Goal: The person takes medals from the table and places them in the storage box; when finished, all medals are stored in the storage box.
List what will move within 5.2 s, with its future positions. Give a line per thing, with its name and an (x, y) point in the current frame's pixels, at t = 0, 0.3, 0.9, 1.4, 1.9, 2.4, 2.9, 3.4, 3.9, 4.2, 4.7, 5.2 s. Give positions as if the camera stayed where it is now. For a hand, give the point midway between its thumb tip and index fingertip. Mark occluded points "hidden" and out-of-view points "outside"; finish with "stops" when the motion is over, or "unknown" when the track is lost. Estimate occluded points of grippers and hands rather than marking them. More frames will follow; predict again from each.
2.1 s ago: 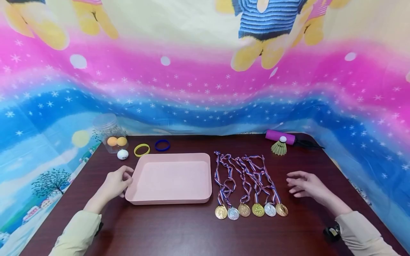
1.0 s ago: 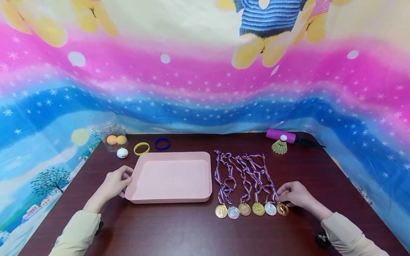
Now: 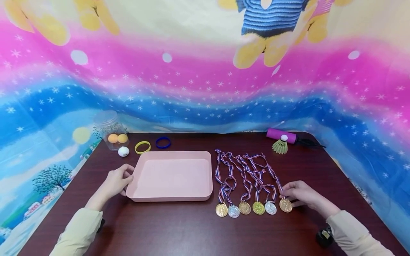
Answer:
bronze medal with striped ribbon: (286, 206) (284, 193) (266, 152) (223, 148) (202, 159) (204, 179) (202, 191) stops
right hand: (276, 192) (275, 179) (260, 138) (217, 132) (198, 145) (199, 166) (198, 179) (198, 181) (199, 180) (198, 179) (199, 179) (202, 179)

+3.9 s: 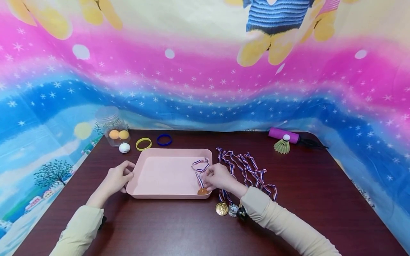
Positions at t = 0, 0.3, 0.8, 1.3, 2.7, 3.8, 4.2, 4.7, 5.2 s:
right hand: (200, 179) (199, 177) (200, 178) (203, 177) (269, 190) (267, 197) (268, 198) (269, 193) (268, 192)

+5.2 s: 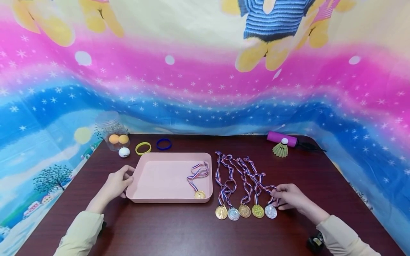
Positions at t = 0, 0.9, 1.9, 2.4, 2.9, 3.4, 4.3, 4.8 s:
silver medal with striped ribbon: (271, 212) (271, 208) (273, 151) (249, 149) (210, 150) (199, 143) (197, 165) (191, 184)
right hand: (267, 195) (269, 191) (271, 134) (246, 128) (207, 130) (199, 124) (198, 148) (192, 166)

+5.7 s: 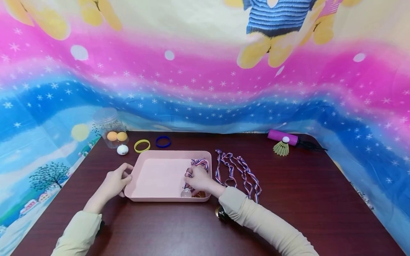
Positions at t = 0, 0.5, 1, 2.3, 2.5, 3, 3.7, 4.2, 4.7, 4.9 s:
right hand: (182, 179) (184, 178) (191, 175) (255, 187) (255, 191) (253, 195) (254, 194) (256, 191) stops

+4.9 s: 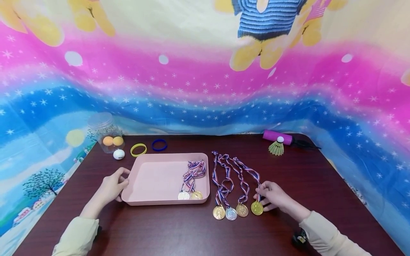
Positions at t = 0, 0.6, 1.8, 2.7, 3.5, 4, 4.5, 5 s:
gold medal with striped ribbon: (257, 208) (257, 207) (237, 171) (186, 163) (183, 175) (176, 189) (170, 195) (172, 197)
right hand: (254, 191) (251, 190) (234, 153) (183, 143) (183, 158) (176, 171) (170, 178) (172, 181)

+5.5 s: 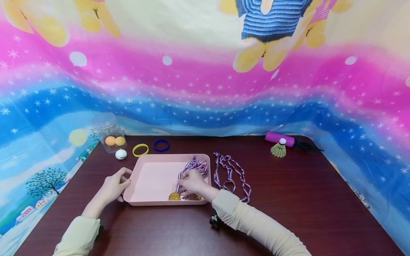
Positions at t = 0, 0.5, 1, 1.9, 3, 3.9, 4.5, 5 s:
right hand: (175, 182) (177, 183) (174, 184) (176, 184) (226, 174) (244, 189) stops

